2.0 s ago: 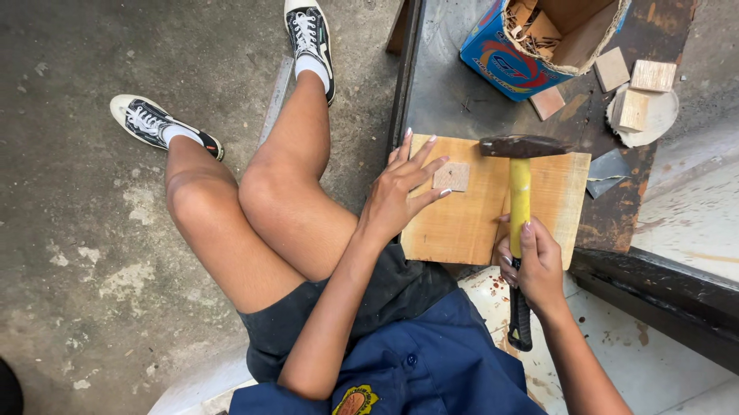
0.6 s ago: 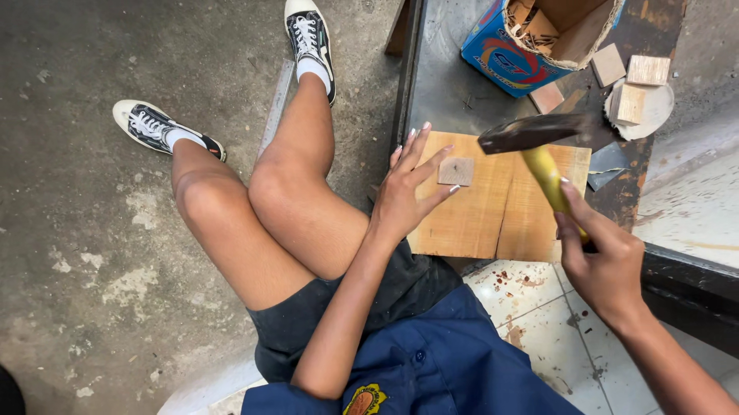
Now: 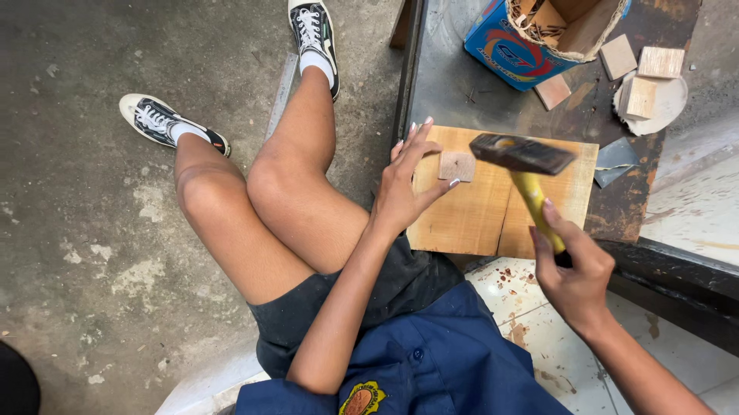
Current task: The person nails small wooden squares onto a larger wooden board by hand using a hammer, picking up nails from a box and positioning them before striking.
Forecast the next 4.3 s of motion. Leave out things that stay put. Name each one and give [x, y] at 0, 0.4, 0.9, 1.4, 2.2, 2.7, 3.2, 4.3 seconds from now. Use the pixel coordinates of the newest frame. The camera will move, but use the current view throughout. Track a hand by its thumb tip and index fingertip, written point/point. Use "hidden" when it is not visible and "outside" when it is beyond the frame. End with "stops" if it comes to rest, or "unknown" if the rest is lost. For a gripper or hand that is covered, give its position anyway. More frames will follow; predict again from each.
hammer with yellow and black handle: [539, 207] [524, 209] [532, 208] [515, 207] [530, 203] [512, 208] [589, 189] [520, 198]
left hand: [454, 181]/[441, 157] [454, 184]/[441, 161] [454, 184]/[441, 162] [457, 184]/[444, 157] [457, 182]/[443, 158] [454, 184]/[442, 161] [456, 170]/[455, 138] [435, 161]/[394, 115]
right hand: [538, 231]/[550, 207] [525, 235]/[531, 206] [538, 232]/[539, 204] [521, 227]/[514, 207] [531, 223]/[528, 199] [525, 235]/[514, 204] [578, 202]/[594, 180] [536, 228]/[524, 212]

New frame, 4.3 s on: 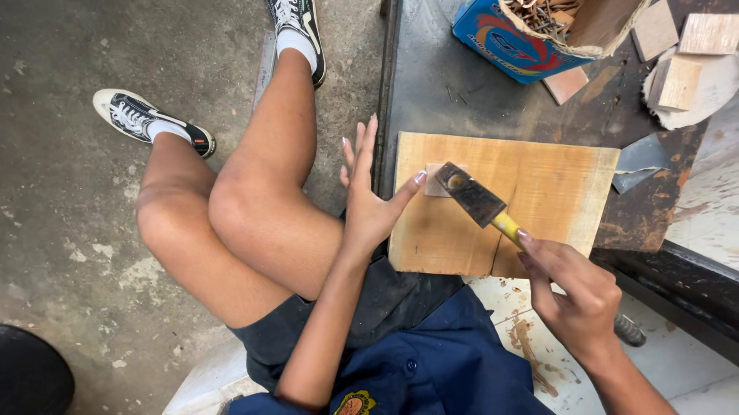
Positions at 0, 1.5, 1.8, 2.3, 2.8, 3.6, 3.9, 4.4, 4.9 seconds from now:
hammer with yellow and black handle: [516, 236] [668, 218] [682, 213] [658, 217] [654, 219] [642, 217] stops
small pinkish wooden square: [566, 83] [566, 83] [566, 83] [510, 149] [443, 227] [417, 225] [422, 222] [441, 219] [506, 207]
left hand: [422, 176]/[373, 121] [462, 176]/[380, 102] [539, 170]/[551, 134] [558, 92]/[593, 77] [454, 239]/[453, 205] [415, 258]/[400, 200] [413, 240]/[412, 207] [414, 238]/[417, 210] [400, 235]/[407, 211]
right hand: [539, 253]/[525, 238] [662, 223]/[698, 205] [674, 218]/[708, 206] [648, 217]/[684, 204] [642, 234]/[653, 223] [456, 262]/[479, 228] [437, 238]/[454, 197] [451, 231]/[467, 201] [528, 212]/[476, 214]

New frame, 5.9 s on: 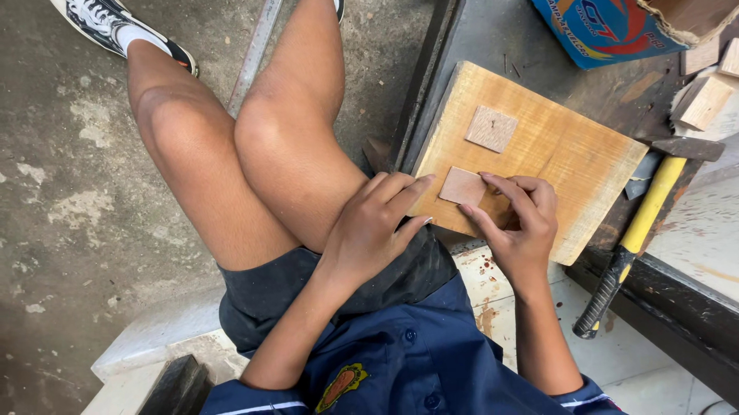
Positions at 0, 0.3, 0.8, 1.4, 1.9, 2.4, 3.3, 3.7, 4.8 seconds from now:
small metal nail: hidden hidden hidden hidden hidden hidden hidden [515, 74] [472, 187]
left hand: [422, 216]/[430, 180] [423, 219]/[431, 178] [426, 225]/[444, 184] [430, 219]/[444, 193] [433, 221]/[453, 189] [439, 208]/[454, 189] [434, 208]/[454, 183] [432, 209]/[452, 180] [433, 201]/[455, 186]
right hand: [463, 203]/[487, 175] [463, 203]/[485, 174] [462, 203]/[485, 174] [470, 207]/[493, 175] [470, 205]/[492, 176] [548, 81]/[558, 62] [510, 56]/[511, 61] [531, 72]/[529, 79] [484, 193]/[496, 187]

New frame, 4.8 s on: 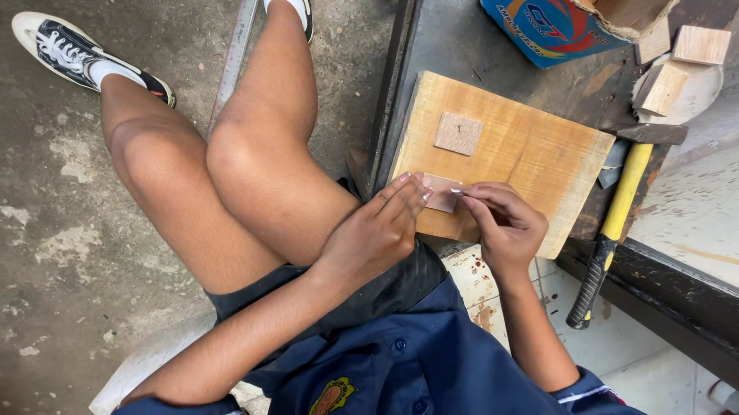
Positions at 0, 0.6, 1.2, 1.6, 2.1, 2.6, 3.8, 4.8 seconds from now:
hammer with yellow and black handle: [619, 211] [619, 211] [619, 211] [619, 211] [619, 211] [619, 211] [619, 211] [641, 220]
left hand: [408, 209]/[429, 193] [413, 208]/[427, 192] [439, 227]/[428, 192] [436, 189]/[442, 180] [431, 194]/[440, 193] [431, 192]/[433, 201] [428, 184]/[425, 198] [435, 190]/[429, 197]
right hand: [460, 196]/[470, 190] [447, 192]/[454, 193] [443, 190]/[449, 196] [444, 189]/[449, 194] [444, 190]/[449, 195] [444, 190]/[448, 197] [558, 201]/[553, 191] [615, 256]/[614, 253]

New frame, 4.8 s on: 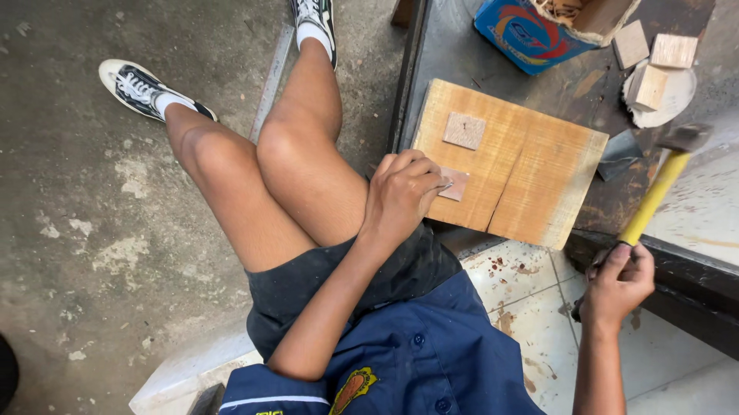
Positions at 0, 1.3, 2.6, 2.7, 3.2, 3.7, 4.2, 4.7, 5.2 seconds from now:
hammer with yellow and black handle: [645, 211] [519, 255] [563, 208] [563, 207] stops
left hand: [445, 181]/[439, 187] [437, 181]/[437, 187] [429, 208]/[433, 163] [429, 205]/[438, 162] [417, 200]/[424, 160] [409, 182]/[416, 157] [406, 181]/[414, 157] [408, 185]/[414, 160] [442, 191]/[451, 165]
right hand: [624, 246]/[624, 244] [527, 294]/[523, 290] [584, 241]/[584, 246] [582, 238]/[582, 245] [450, 206]/[470, 176] [441, 197]/[455, 173] stops

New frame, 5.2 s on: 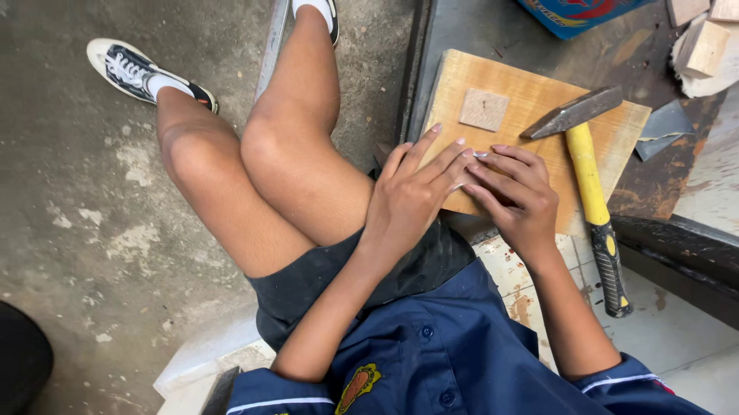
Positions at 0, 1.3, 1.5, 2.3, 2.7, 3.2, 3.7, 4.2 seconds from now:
hammer with yellow and black handle: [592, 194] [586, 192] [583, 190] [530, 244] [539, 240] [531, 233] [522, 242] [543, 234]
left hand: [460, 181]/[470, 152] [449, 180]/[469, 156] [450, 178]/[468, 143] [452, 181]/[464, 125] stops
right hand: [462, 184]/[472, 165] [581, 214]/[611, 209] [581, 215]/[604, 215] [551, 279]/[536, 256] [560, 279]/[543, 254] [553, 267]/[537, 249] [544, 275]/[529, 259] [562, 272]/[544, 250]

